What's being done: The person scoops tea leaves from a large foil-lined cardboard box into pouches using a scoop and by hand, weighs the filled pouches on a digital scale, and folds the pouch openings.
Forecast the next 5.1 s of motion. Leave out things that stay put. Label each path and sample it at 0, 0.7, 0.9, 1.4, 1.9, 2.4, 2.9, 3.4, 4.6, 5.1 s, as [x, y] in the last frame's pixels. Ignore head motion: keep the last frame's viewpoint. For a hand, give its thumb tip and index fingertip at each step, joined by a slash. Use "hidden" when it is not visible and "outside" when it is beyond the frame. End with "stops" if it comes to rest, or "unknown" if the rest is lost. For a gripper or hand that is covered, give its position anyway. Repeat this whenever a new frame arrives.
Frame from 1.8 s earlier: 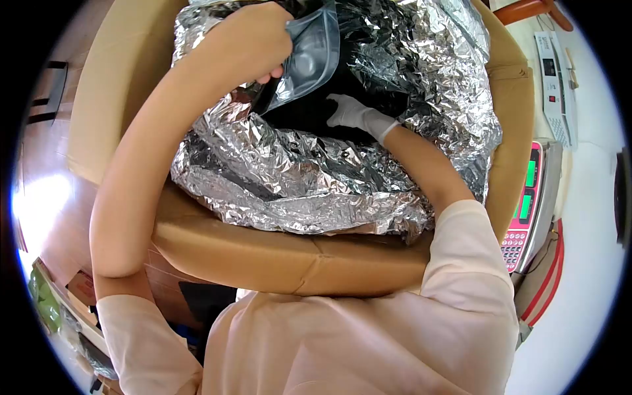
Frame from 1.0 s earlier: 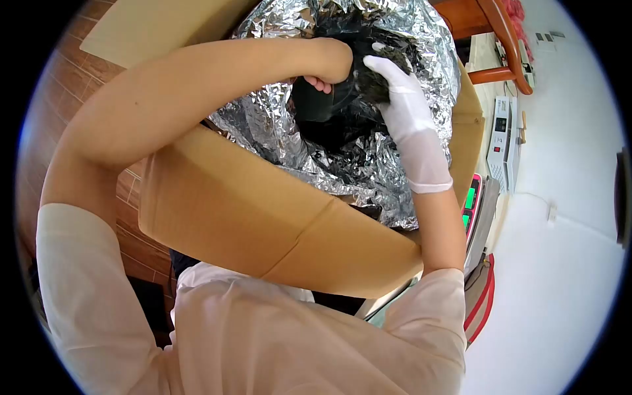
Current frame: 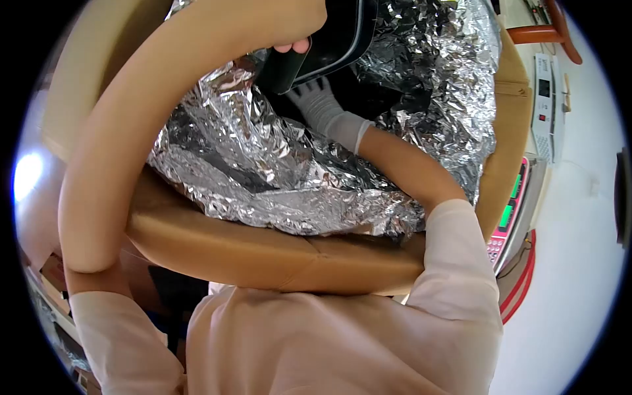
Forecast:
green and silver tea pouch: [324, 44] [322, 42] [318, 47] [313, 68] [305, 72] [309, 49] [335, 54] [331, 51] [306, 62] [306, 71]
handful of dark tea leaves: hidden hidden [318, 100] [399, 65] hidden hidden hidden hidden [382, 69] hidden
left hand: [301, 12]/[285, 27] [296, 5]/[281, 13] [296, 23]/[287, 38] [298, 46]/[297, 61] [302, 33]/[301, 50] [305, 19]/[285, 37] outside/[319, 18] [329, 9]/[317, 27] [292, 40]/[290, 58] [300, 42]/[297, 57]
right hand: [304, 119]/[289, 81] [310, 114]/[304, 89] [312, 109]/[310, 93] [382, 38]/[383, 17] [372, 17]/[338, 30] [346, 112]/[353, 108] [326, 133]/[334, 125] [307, 125]/[294, 76] [363, 59]/[352, 31] [354, 32]/[342, 23]

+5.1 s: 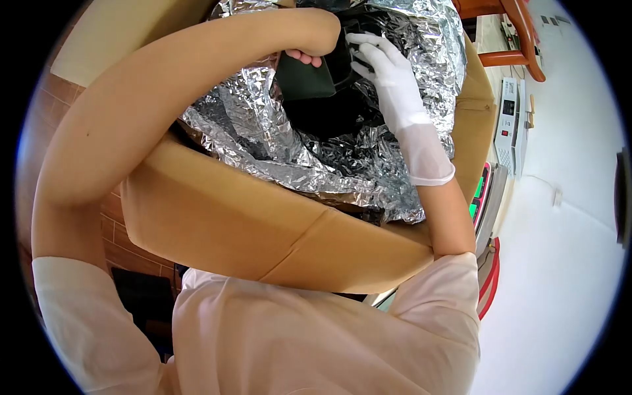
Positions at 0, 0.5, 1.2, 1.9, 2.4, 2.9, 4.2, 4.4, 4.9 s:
green and silver tea pouch: [311, 74] [342, 51] [359, 44] [350, 40] [340, 43] [319, 70] [338, 51] [343, 49] [352, 44]
handful of dark tea leaves: hidden hidden hidden hidden [296, 105] [392, 95] hidden hidden hidden
left hand: [310, 50]/[306, 61] [338, 24]/[321, 25] [358, 13]/[343, 20] [352, 5]/[348, 0] [336, 10]/[337, 12] [320, 46]/[314, 63] [326, 33]/[311, 25] [332, 39]/[314, 30] [354, 12]/[341, 24]
right hand: [363, 48]/[352, 40] [310, 109]/[309, 86] [281, 99]/[276, 73] [296, 98]/[298, 56] [295, 122]/[293, 100] [377, 90]/[373, 70] [309, 108]/[340, 87] [288, 137]/[300, 92] [298, 121]/[295, 89]

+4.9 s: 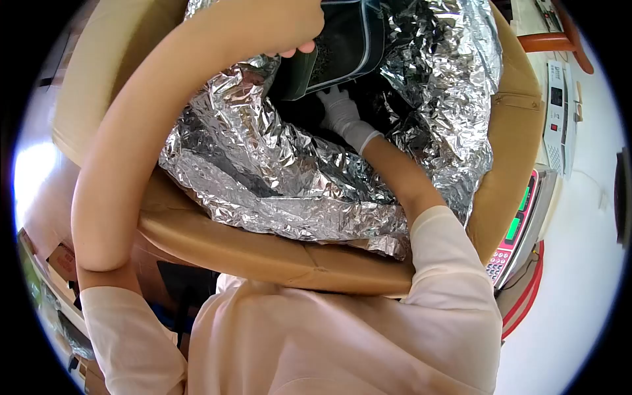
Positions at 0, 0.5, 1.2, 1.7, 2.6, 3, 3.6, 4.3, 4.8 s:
green and silver tea pouch: [328, 54] [323, 54] [320, 100] [318, 64] [321, 52] [325, 42] [326, 48] [310, 82] [325, 59]
handful of dark tea leaves: hidden [338, 119] [371, 84] hidden hidden hidden [323, 111] [370, 58] hidden
left hand: [316, 11]/[308, 30] [298, 21]/[304, 23] [322, 62]/[328, 66] [301, 23]/[308, 28] outside outside [310, 0]/[310, 3] [313, 34]/[306, 48] [310, 20]/[314, 28]
right hand: [323, 125]/[316, 90] [325, 125]/[321, 110] [370, 56]/[376, 38] [393, 82]/[386, 83] [320, 113]/[346, 70] [313, 116]/[297, 72] [324, 130]/[321, 109] [358, 36]/[378, 20] [442, 54]/[418, 31]

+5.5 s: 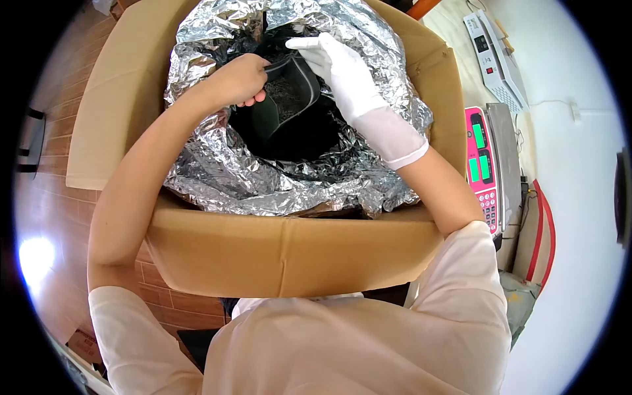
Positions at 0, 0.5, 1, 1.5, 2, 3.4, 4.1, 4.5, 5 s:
green and silver tea pouch: [281, 97] [275, 113] [278, 101] [281, 102] [284, 107] [297, 91] [549, 134] [542, 165] [543, 168]
left hand: [262, 73]/[273, 79] [267, 82]/[280, 81] [263, 79]/[274, 75] [263, 80]/[271, 69] [268, 82]/[282, 79] [246, 26]/[256, 45] [253, 51]/[256, 59] [253, 55]/[253, 60] [250, 55]/[250, 59]
right hand: [324, 34]/[294, 42] [300, 75]/[289, 64] [318, 57]/[312, 51] [315, 51]/[296, 36] [323, 63]/[301, 67] [309, 90]/[321, 91] [607, 177]/[604, 166] [584, 184]/[582, 181] [591, 188]/[597, 191]

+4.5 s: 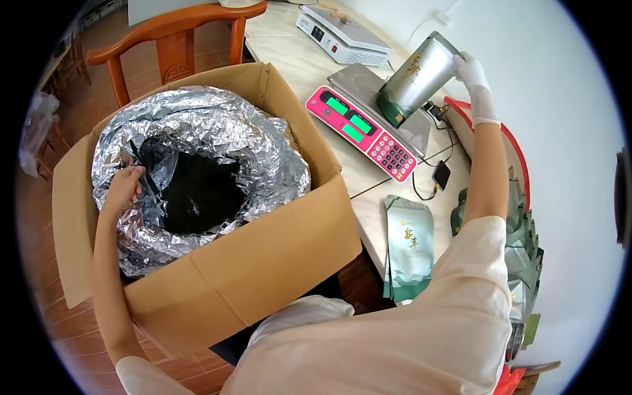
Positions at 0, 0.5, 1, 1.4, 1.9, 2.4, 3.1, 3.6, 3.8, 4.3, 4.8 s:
right hand: [452, 54]/[452, 54] [459, 49]/[471, 46] [457, 48]/[468, 42] [453, 48]/[464, 41] [460, 25]/[457, 24] [440, 41]/[439, 44] [432, 51]/[433, 55] [447, 48]/[438, 42] [446, 46]/[440, 43] [459, 39]/[452, 33] [295, 54]/[276, 61]

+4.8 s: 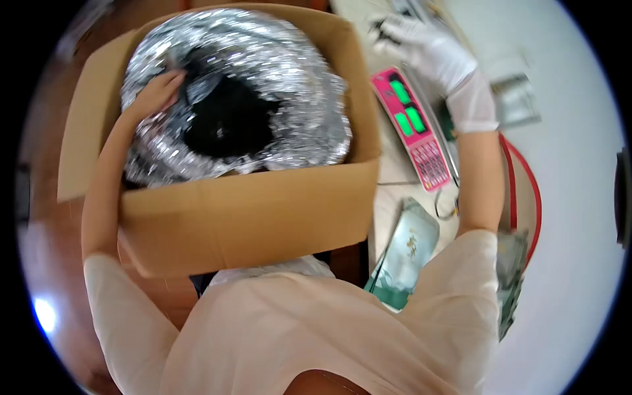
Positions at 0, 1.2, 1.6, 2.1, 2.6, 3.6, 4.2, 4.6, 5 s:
green and silver tea pouch: [499, 101] [499, 101] [492, 107] [423, 30] [208, 72] [235, 122] [232, 120] [233, 128] [228, 128]
left hand: [181, 77]/[186, 76] [180, 78]/[186, 75] [189, 70]/[200, 66] [237, 19]/outside [120, 72]/[130, 78] [231, 100]/[222, 84] [221, 95]/[207, 89] [219, 100]/[211, 93] [216, 98]/[205, 95]
right hand: [390, 25]/[366, 23] [527, 114]/[540, 112] [533, 114]/[525, 116] [528, 42]/[518, 35] [273, 52]/[283, 55] [249, 95]/[252, 93] [239, 95]/[255, 94] [241, 100]/[249, 100] [252, 93]/[256, 84]

